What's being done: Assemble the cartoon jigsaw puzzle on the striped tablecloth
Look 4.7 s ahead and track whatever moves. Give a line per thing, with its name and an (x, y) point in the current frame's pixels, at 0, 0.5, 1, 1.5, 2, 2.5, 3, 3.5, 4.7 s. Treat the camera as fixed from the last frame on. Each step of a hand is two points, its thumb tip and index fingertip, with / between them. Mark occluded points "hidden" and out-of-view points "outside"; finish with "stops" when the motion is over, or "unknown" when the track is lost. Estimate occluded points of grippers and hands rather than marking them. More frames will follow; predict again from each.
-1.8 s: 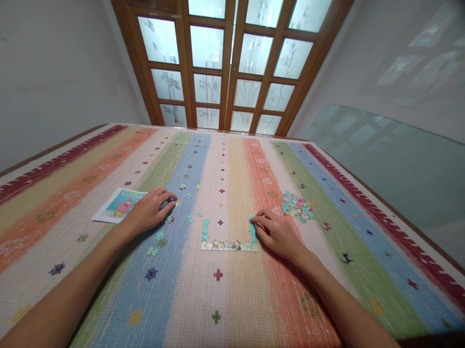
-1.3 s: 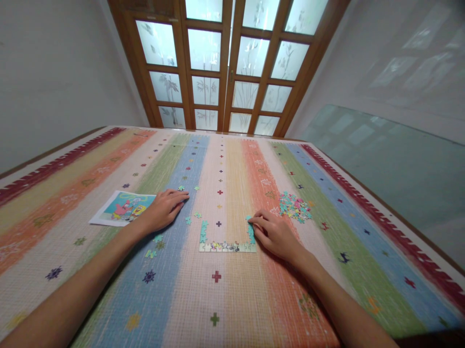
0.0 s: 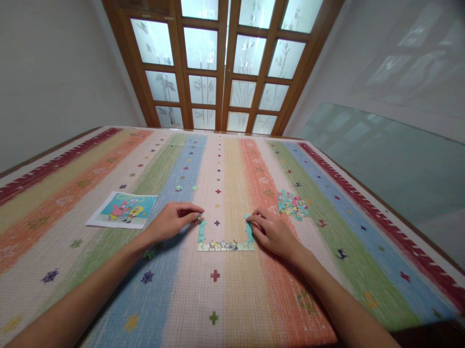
left hand: (197, 215)/(203, 215) (197, 213)/(201, 214) (202, 216)/(206, 217) (202, 217)/(205, 219) (203, 235)/(206, 227) (202, 235)/(205, 230) (203, 249)/(206, 229) (201, 248)/(204, 229) (202, 245)/(207, 221)
right hand: (254, 225)/(246, 225) (254, 225)/(247, 225) (254, 225)/(247, 225) (255, 225)/(247, 225) (254, 226)/(246, 224) (254, 225)/(248, 225) (249, 243)/(246, 227) (247, 243)/(244, 225) (246, 246)/(244, 225)

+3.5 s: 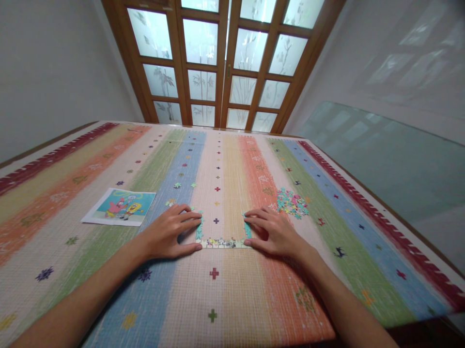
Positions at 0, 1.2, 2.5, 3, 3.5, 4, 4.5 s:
left hand: (200, 245)/(203, 227) (200, 243)/(206, 219) (200, 242)/(204, 218) (195, 237)/(198, 207) (196, 236)/(202, 207) (191, 223)/(195, 198) (174, 195)/(174, 182)
right hand: (246, 241)/(243, 223) (245, 244)/(243, 223) (245, 244)/(243, 225) (245, 237)/(242, 218) (245, 237)/(242, 216) (246, 234)/(243, 216) (248, 227)/(242, 217)

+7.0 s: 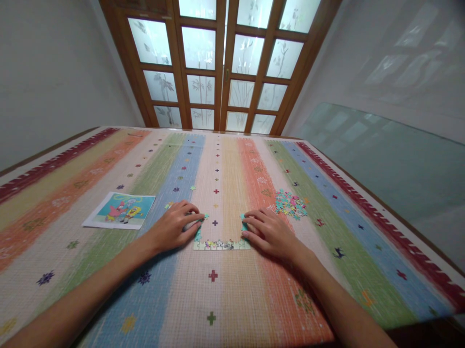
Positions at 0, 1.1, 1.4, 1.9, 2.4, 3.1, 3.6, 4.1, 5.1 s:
turquoise jigsaw piece: (146, 255) (146, 255) (146, 255) (146, 255) (146, 255) (146, 255) (146, 255) (148, 251) (162, 252)
left hand: (198, 224)/(204, 221) (199, 226)/(204, 222) (200, 226)/(203, 222) (174, 204)/(182, 197) (160, 205)/(169, 204) (162, 208)/(171, 207) (155, 254)/(143, 255) (156, 255)/(150, 251) (164, 254)/(158, 257)

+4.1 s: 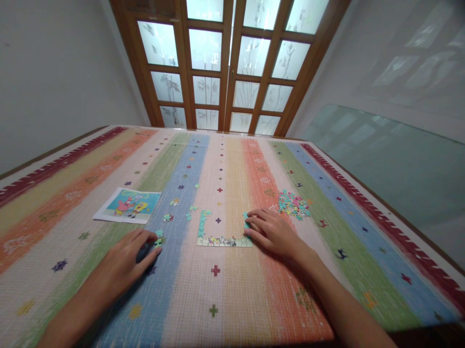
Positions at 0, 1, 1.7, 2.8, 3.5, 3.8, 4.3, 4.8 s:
turquoise jigsaw piece: (154, 245) (167, 245) (210, 217) stops
left hand: (161, 248)/(156, 245) (169, 248)/(163, 251) (212, 218)/(210, 220) (215, 218)/(219, 214) (213, 216)/(212, 214) (213, 216)/(211, 214) (204, 218)/(212, 218) (206, 218)/(215, 218)

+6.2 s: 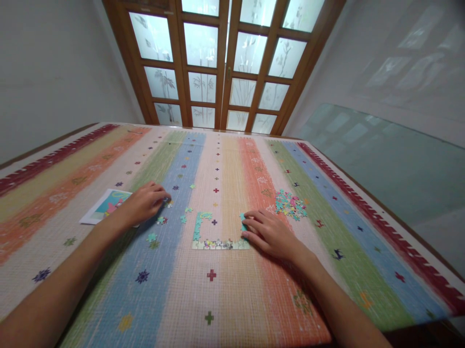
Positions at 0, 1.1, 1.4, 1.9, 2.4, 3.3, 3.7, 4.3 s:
turquoise jigsaw piece: (193, 187) (193, 187) (193, 187) (197, 186) (216, 217) stops
left hand: (163, 200)/(171, 202) (170, 215)/(169, 213) (190, 194)/(185, 192) (198, 189)/(196, 188) (214, 214)/(218, 217) (214, 218)/(212, 217) (215, 218)/(213, 220) (212, 218)/(216, 215)

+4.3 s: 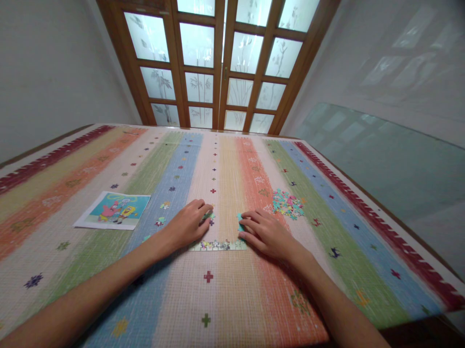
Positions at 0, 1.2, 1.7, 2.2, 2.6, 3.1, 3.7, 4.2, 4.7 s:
turquoise and yellow jigsaw piece: (166, 204) (166, 204) (166, 204) (173, 204) (210, 214) (216, 217) stops
left hand: (208, 219)/(213, 216) (159, 224)/(162, 221) (164, 216)/(163, 211) (175, 206)/(170, 206) (210, 213)/(210, 216) (216, 215)/(216, 216) (215, 218)/(216, 219) (206, 209)/(209, 211) (161, 219)/(166, 216)

